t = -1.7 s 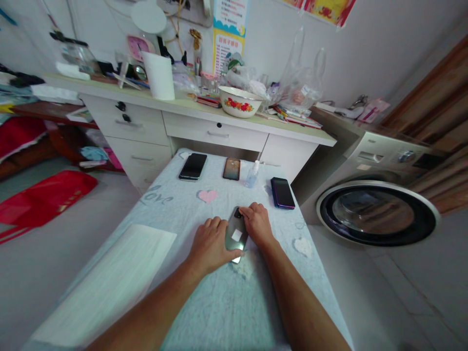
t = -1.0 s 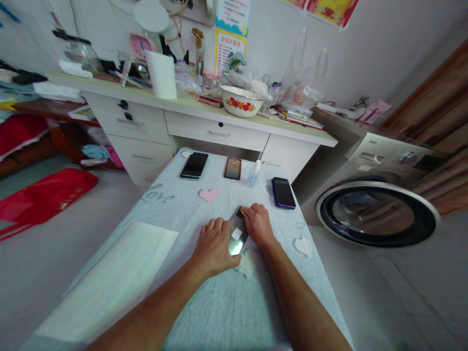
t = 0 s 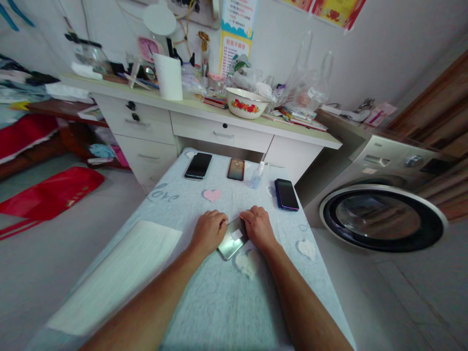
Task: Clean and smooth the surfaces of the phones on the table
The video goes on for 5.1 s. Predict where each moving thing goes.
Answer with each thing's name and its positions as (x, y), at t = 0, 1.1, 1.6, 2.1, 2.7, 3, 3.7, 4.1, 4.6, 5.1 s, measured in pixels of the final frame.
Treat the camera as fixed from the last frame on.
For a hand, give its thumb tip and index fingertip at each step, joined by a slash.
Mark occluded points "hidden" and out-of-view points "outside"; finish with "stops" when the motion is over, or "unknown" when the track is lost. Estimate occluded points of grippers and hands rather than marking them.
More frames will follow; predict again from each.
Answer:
left hand: (225, 222)/(227, 225) (232, 252)/(233, 228) (232, 249)/(235, 225) (232, 244)/(235, 217) (231, 245)/(237, 217) (230, 244)/(237, 217) (230, 227)/(233, 217) (223, 223)/(227, 217) stops
right hand: (244, 217)/(239, 216) (249, 214)/(244, 213) (250, 214)/(245, 213) (250, 213)/(246, 212) (250, 213)/(246, 212) (250, 214)/(247, 214) (251, 213)/(247, 210) (250, 213)/(247, 212) (250, 213)/(247, 213) (247, 216)/(243, 215)

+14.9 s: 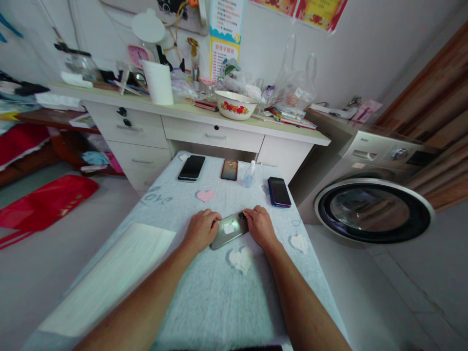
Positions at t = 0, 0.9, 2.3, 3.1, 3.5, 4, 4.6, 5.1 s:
right hand: (247, 213)/(243, 213) (246, 214)/(242, 213) (241, 217)/(236, 217) (248, 212)/(244, 212) (244, 214)/(241, 215) (240, 216)/(236, 217) (242, 220)/(236, 220) (245, 222)/(239, 224)

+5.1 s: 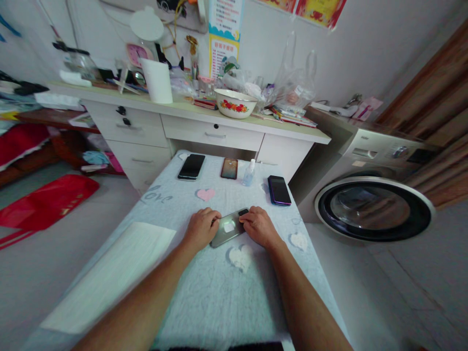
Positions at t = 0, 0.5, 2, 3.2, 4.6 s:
right hand: (245, 221)/(239, 222) (246, 220)/(241, 223) (242, 213)/(239, 212) stops

